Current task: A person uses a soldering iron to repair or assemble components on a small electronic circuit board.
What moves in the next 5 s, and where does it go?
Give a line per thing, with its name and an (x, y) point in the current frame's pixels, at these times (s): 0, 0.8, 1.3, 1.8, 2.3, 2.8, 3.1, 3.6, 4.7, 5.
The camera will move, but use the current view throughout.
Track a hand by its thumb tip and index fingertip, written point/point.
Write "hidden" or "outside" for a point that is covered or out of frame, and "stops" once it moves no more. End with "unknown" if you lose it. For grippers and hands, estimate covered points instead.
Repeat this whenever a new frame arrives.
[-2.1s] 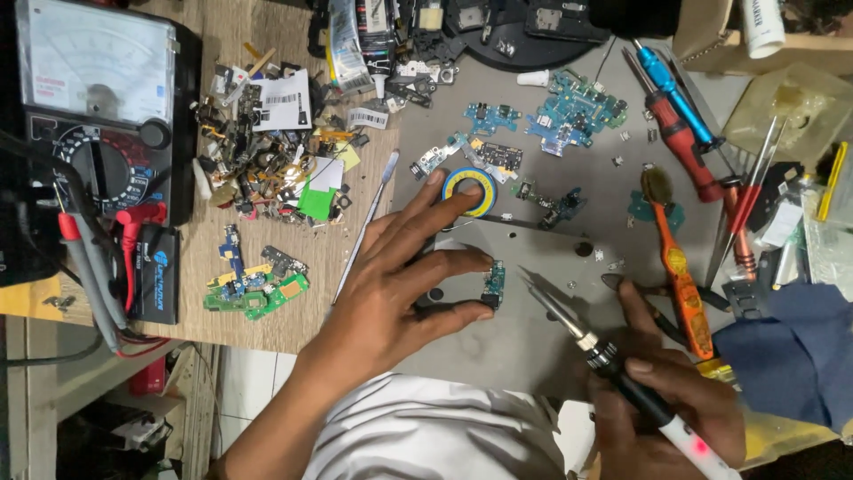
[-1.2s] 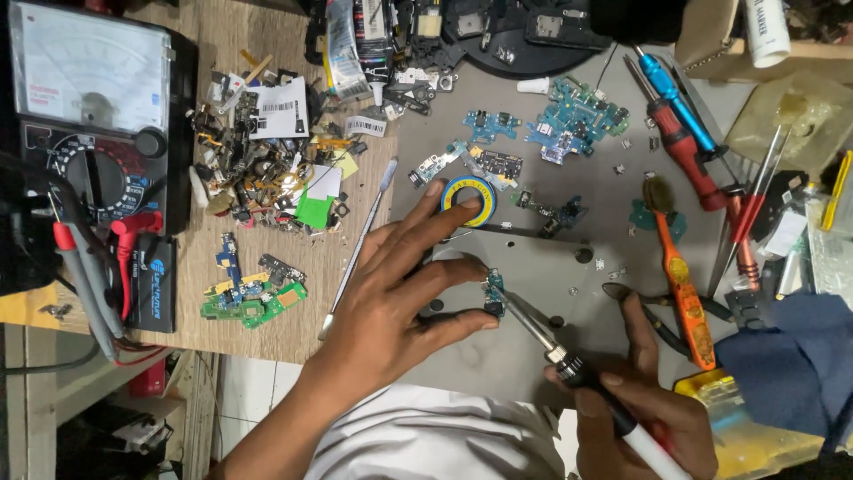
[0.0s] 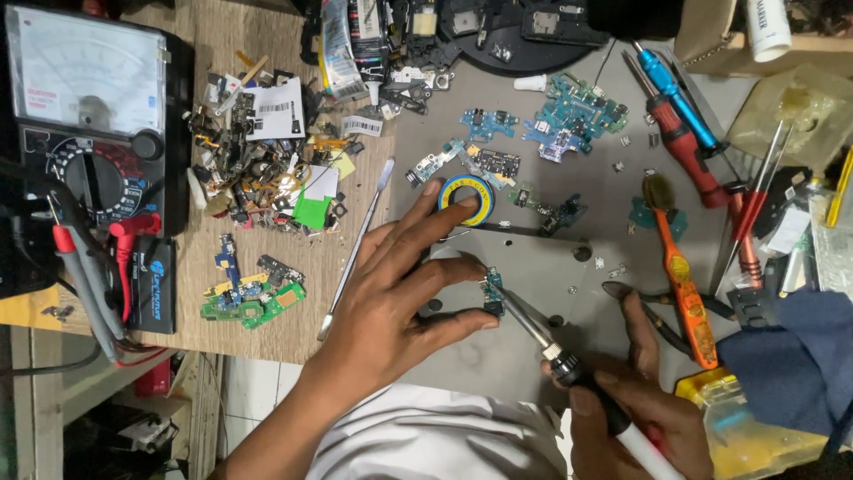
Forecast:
black and white soldering iron: (604, 403) (601, 402) (601, 403) (604, 405) (601, 402) (601, 403) (600, 404) (628, 406) (608, 415) (609, 415)
left hand: (496, 320)/(478, 279) (497, 320)/(478, 278) (498, 320)/(476, 279) (498, 319)/(476, 278) (497, 319)/(475, 278) (497, 320)/(475, 279) (498, 320)/(476, 279) (496, 321)/(475, 276) (476, 324)/(478, 288) (479, 325)/(477, 290)
right hand: (579, 381)/(586, 397) (576, 386)/(566, 369) (574, 384)/(570, 370) (579, 383)/(576, 382) (572, 385)/(585, 336) (575, 382)/(572, 360) (576, 386)/(580, 366) (609, 382)/(623, 380) (576, 398)/(597, 389) (581, 397)/(601, 387)

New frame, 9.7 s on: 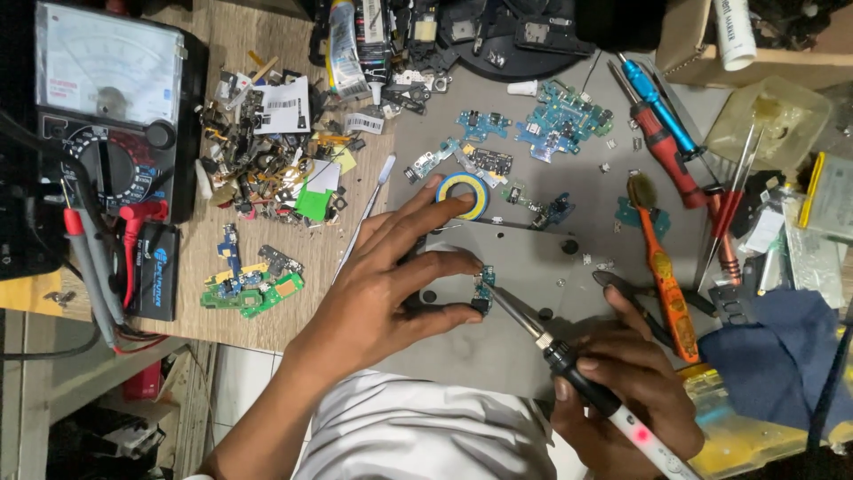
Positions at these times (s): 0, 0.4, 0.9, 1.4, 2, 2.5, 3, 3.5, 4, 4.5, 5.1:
black and white soldering iron: (594, 391) (595, 391) (596, 391) (596, 390) (595, 390) (595, 390) (595, 391) (620, 397) (639, 395) (646, 396) (650, 392)
left hand: (478, 316)/(473, 274) (478, 316)/(474, 274) (479, 316)/(474, 274) (479, 316)/(474, 273) (478, 315)/(474, 272) (479, 316)/(474, 275) (478, 317)/(479, 273) (479, 315)/(478, 272) (496, 332)/(455, 287) (476, 299)/(468, 279) (485, 298)/(483, 280)
right hand: (561, 379)/(584, 369) (561, 377)/(586, 364) (562, 381)/(588, 367) (561, 378)/(584, 368) (560, 378)/(586, 367) (561, 378)/(588, 366) (564, 380)/(588, 364) (586, 385)/(614, 374) (607, 374)/(636, 365) (617, 382)/(639, 362) (620, 378)/(634, 361)

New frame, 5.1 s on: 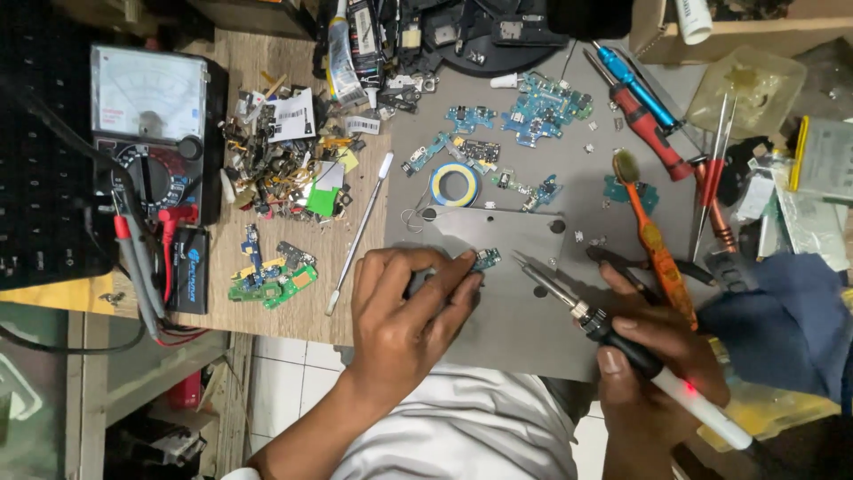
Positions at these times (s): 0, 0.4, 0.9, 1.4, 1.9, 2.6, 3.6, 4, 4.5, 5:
black and white soldering iron: (637, 355) (650, 359) (614, 358) (597, 346) stops
small blue-green circuit board: (480, 263) (480, 253) (476, 246) stops
left hand: (474, 274)/(469, 255) (477, 262)/(474, 249) stops
right hand: (608, 343)/(621, 326) (627, 352)/(635, 330) (588, 344)/(604, 334) (567, 333)/(590, 323) (562, 329)/(580, 320) (559, 330)/(578, 317) (558, 329)/(576, 319) (560, 330)/(581, 323) (565, 332)/(583, 324) (562, 327)/(583, 315)

